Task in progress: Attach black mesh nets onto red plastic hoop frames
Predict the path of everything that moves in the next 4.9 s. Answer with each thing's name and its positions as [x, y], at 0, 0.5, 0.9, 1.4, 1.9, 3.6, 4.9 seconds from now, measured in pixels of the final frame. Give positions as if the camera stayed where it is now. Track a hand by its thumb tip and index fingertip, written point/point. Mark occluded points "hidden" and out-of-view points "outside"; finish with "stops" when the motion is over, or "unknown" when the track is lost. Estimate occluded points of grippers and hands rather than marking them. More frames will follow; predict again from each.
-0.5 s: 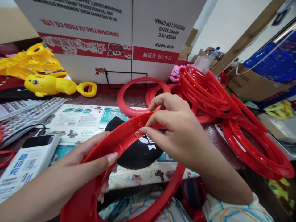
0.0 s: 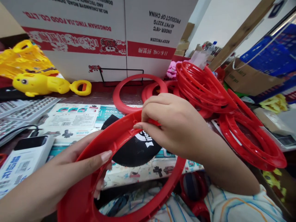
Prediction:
red plastic hoop frame: [124, 173] [126, 172] [131, 169] [138, 159] [142, 155] [132, 164] [111, 131]
left hand: [119, 147]/[114, 133] [110, 142]/[120, 135] [116, 155]/[117, 130] [115, 166]/[98, 138] [96, 165]/[89, 151] [100, 192]/[83, 168] unknown
right hand: [140, 119]/[147, 128] [140, 119]/[146, 128] [143, 118]/[149, 127] [144, 114]/[150, 121] [145, 113]/[149, 117] [128, 117]/[131, 119] [128, 166]/[131, 156]

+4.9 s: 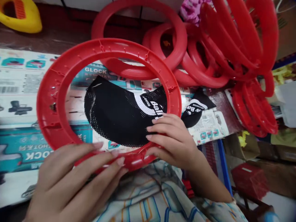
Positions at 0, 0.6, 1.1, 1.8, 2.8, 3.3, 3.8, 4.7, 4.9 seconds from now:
red plastic hoop frame: [109, 104] [83, 106] [72, 107] [74, 103] [76, 104] [76, 105] [71, 106] [87, 97] [91, 96]
right hand: [145, 152]/[147, 139] [142, 146]/[139, 130] [141, 145]/[138, 129] [145, 134]/[140, 132] [145, 136]/[142, 140] [138, 137]/[136, 140] [135, 142]/[132, 137] [145, 133]/[139, 133] [146, 131]/[140, 132]

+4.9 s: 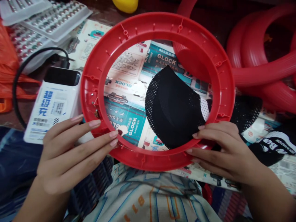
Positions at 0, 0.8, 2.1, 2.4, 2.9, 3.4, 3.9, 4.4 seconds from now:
red plastic hoop frame: [157, 93] [160, 96] [165, 97] [165, 97] [167, 98] [168, 97] [180, 101] [175, 100]
left hand: [103, 138]/[113, 143] [111, 133]/[111, 120] [102, 128]/[107, 120] [105, 128]/[108, 119] [104, 128]/[105, 113] [104, 127]/[109, 123] [121, 131]/[125, 121] [123, 130]/[125, 123]
right hand: [197, 152]/[189, 149] [199, 152]/[188, 149] [199, 151]/[189, 149] [199, 151]/[190, 150] [199, 152]/[190, 150] [200, 153]/[190, 151] [231, 152]/[217, 149] [152, 143]/[156, 142]

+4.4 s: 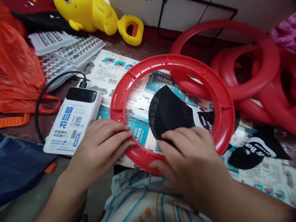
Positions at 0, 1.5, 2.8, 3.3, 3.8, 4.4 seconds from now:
red plastic hoop frame: [172, 114] [172, 108] [175, 109] stops
left hand: [129, 140]/[132, 134] [138, 150]/[141, 151] [138, 156]/[139, 154] [137, 155]/[140, 154] [140, 154]/[142, 154] [141, 160]/[145, 157]
right hand: [155, 150]/[158, 149] [161, 166]/[151, 155] [163, 161]/[160, 162] [162, 160]/[156, 159] [161, 164]/[150, 158] [160, 163]/[151, 161]

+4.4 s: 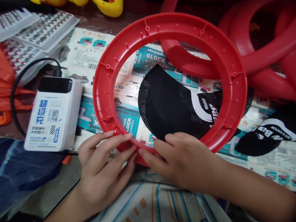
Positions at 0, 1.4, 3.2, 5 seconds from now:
red plastic hoop frame: [170, 91] [174, 105] hidden hidden
black mesh net with white logo: [267, 134] [267, 134] [253, 143] hidden
left hand: [132, 151]/[136, 148] [138, 144]/[144, 141] unknown
right hand: [153, 154]/[145, 152] [156, 153]/[153, 149] outside unknown

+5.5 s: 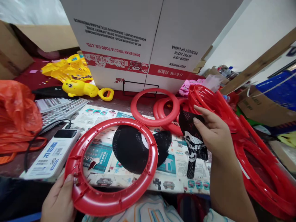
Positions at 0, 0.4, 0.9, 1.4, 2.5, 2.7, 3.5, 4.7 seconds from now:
red plastic hoop frame: [111, 166] [126, 164] [153, 159] [154, 157] [150, 150] [148, 150] [148, 149] [145, 146]
black mesh net with white logo: [193, 141] [205, 148] [194, 160] [181, 177] [152, 145] [150, 144] [146, 144] [146, 141]
right hand: [193, 119]/[194, 106] [208, 126]/[209, 114] [206, 155]/[194, 126] [188, 172]/[188, 152] [151, 123]/[154, 128] [150, 119]/[151, 123] [149, 119]/[151, 122] [155, 115]/[155, 120]

